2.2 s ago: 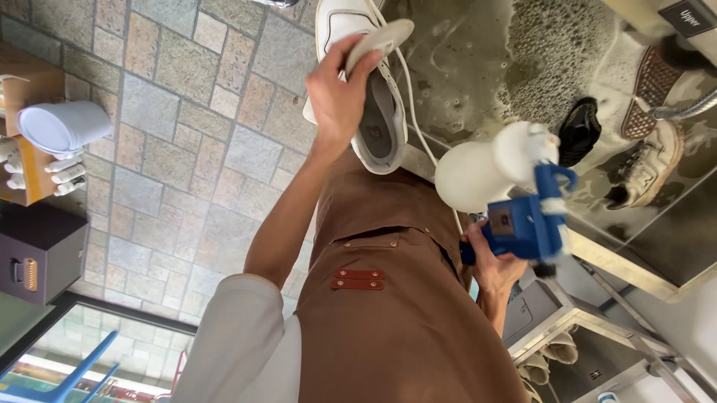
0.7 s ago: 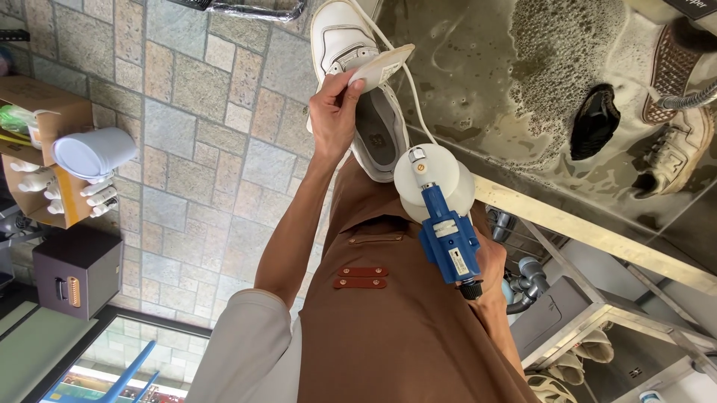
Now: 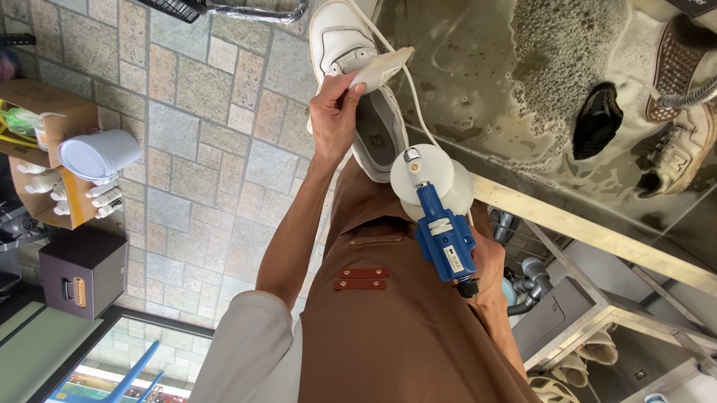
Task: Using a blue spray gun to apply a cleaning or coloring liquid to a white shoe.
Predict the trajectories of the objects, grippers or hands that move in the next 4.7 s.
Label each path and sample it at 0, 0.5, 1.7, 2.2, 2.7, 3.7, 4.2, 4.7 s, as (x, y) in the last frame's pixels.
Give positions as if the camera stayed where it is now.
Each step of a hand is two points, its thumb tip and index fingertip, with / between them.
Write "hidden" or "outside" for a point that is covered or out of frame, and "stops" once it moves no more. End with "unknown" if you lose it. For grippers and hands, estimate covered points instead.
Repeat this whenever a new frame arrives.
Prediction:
blue spray gun with white bottle: (439, 219) (465, 213) (434, 210) (430, 211) (428, 212) (439, 207) (437, 205) (442, 203)
left hand: (361, 84)/(362, 73) (370, 91)/(370, 79) (377, 88)/(380, 72) (377, 88)/(380, 71) (378, 90)/(379, 73) (374, 90)/(376, 73) stops
right hand: (445, 245)/(456, 237) (457, 254)/(469, 248) (438, 258)/(452, 244) (438, 260)/(450, 239) (440, 265)/(447, 230) (440, 258)/(466, 235) (435, 256)/(457, 229) (436, 252)/(450, 234)

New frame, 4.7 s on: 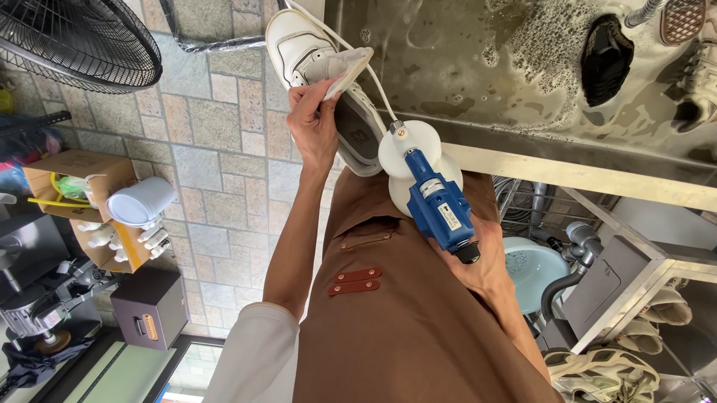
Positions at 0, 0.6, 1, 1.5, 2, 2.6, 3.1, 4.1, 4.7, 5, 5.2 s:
blue spray gun with white bottle: (429, 190) (446, 186) (451, 183) (425, 206) (419, 206) (421, 211) (465, 190) (493, 190) (491, 187) (485, 185) (484, 187)
white sneaker with grey insole: (327, 93) (329, 96) (328, 96) (330, 95) (329, 93) (328, 95) (330, 90) (342, 101) (349, 100) (338, 102) (340, 102)
left hand: (339, 92)/(336, 77) (277, 67)/(295, 73) (266, 69)/(279, 71) (267, 68)/(279, 71) (267, 66)/(281, 70) (267, 68)/(280, 73) (322, 75)/(297, 57) (394, 166)/(389, 162) (376, 125)/(392, 133) (370, 124)/(384, 118) (377, 114)/(388, 110)
right hand: (431, 240)/(443, 220) (434, 234)/(445, 223) (437, 230)/(447, 221) (436, 256)/(451, 219) (440, 253)/(443, 222) (437, 245)/(446, 225) (447, 234)/(455, 232) (472, 233)/(482, 221) (473, 229)/(483, 220) stops

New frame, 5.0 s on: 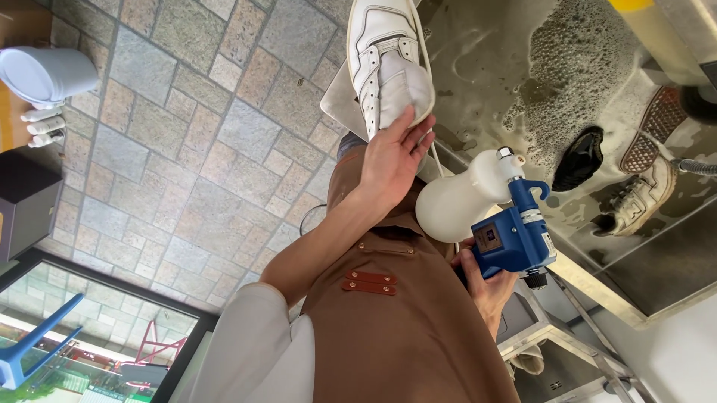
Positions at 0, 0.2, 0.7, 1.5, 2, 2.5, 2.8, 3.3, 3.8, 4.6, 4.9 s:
blue spray gun with white bottle: (491, 215) (489, 216) (489, 214) (450, 230) (430, 232) (428, 228) (427, 228) (425, 224) (429, 223) stops
white sneaker with grey insole: (389, 76) (389, 77) (390, 80) (374, 65) (376, 62) (374, 59) stops
left hand: (406, 113)/(418, 112) (417, 106)/(426, 106) (395, 77)/(401, 70) (350, 91)/(344, 83) (338, 81)/(339, 64) (338, 81)/(337, 66) (339, 81)/(339, 65) (339, 81)/(339, 65) (336, 79)/(337, 66) (331, 78)/(333, 67) (330, 77)/(333, 65)
right hand: (463, 248)/(474, 243) (463, 249)/(474, 244) (462, 247)/(470, 242) (442, 264)/(455, 262) (442, 264)/(448, 246) (444, 266)/(447, 246) (440, 265)/(443, 243) (438, 266)/(444, 250) stops

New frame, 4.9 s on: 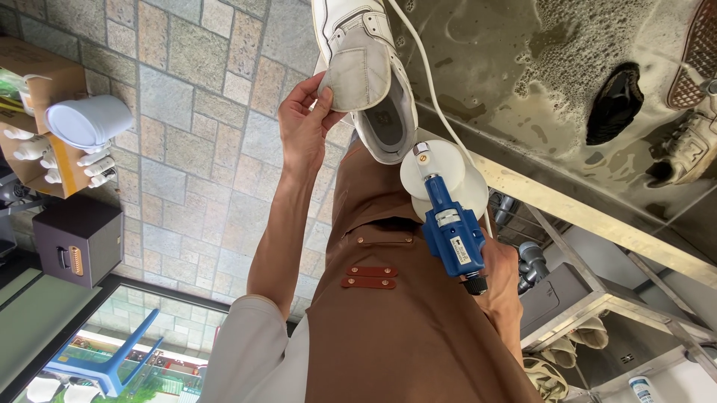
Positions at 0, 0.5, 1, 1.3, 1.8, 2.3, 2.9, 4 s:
left hand: (327, 89)/(330, 76) (329, 90)/(332, 77) (334, 92)/(336, 81) (357, 102)/(346, 94) (354, 96)/(351, 90) (348, 94)/(348, 88) (344, 96)/(342, 91) (357, 96)/(355, 88)
right hand: (458, 265)/(463, 243) (457, 261)/(466, 228) (456, 263)/(467, 247) (461, 264)/(467, 242) (454, 258)/(462, 242) (456, 265)/(466, 242) (461, 269)/(474, 246) (462, 256)/(459, 237)

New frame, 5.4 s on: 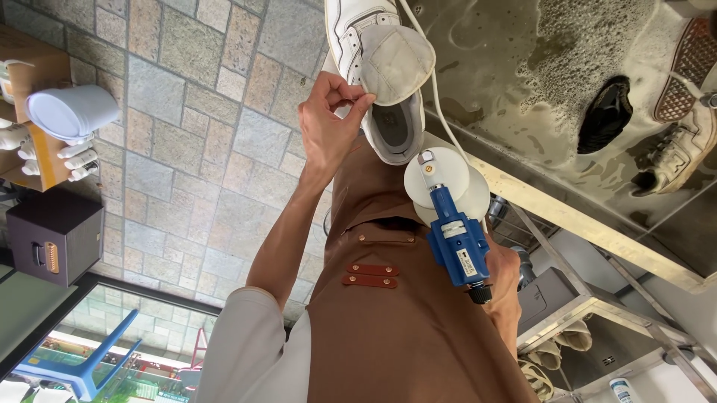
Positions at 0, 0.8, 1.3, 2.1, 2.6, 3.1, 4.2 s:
blue spray gun with white bottle: (450, 223) (448, 222) (450, 217) (467, 209) (471, 212) (480, 213) (470, 225)
left hand: (372, 96)/(350, 92) (370, 94)/(349, 91) (369, 93)/(348, 90) (343, 85)/(344, 58) (367, 29)/(369, 25) (369, 122)/(384, 103) (388, 36)/(416, 15)
right hand: (461, 253)/(470, 241) (455, 257)/(466, 239) (450, 264)/(466, 241) (452, 253)/(462, 245) (452, 254)/(461, 248) (461, 250)/(469, 248) (461, 272)/(485, 254)

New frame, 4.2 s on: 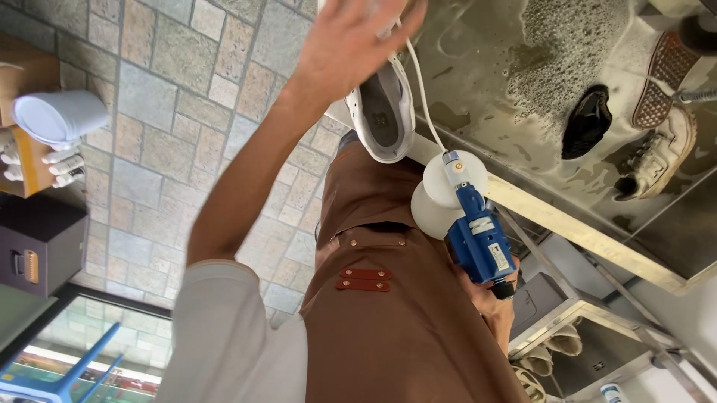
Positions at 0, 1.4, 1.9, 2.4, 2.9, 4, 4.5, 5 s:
blue spray gun with white bottle: (467, 222) (455, 205) (452, 197) (451, 199) (445, 200) (447, 196) (442, 198) (438, 197)
white sneaker with grey insole: (372, 73) (351, 112) (356, 108) stops
left hand: (382, 30)/(407, 10) (330, 82)/(330, 90) (338, 79)/(337, 87) stops
right hand: (459, 269)/(482, 251) (445, 250)/(460, 241) (440, 243)/(453, 241) (442, 246)/(462, 237) (438, 249)/(456, 238) (439, 247)/(461, 227) (438, 246)/(454, 232) (435, 247)/(451, 232)

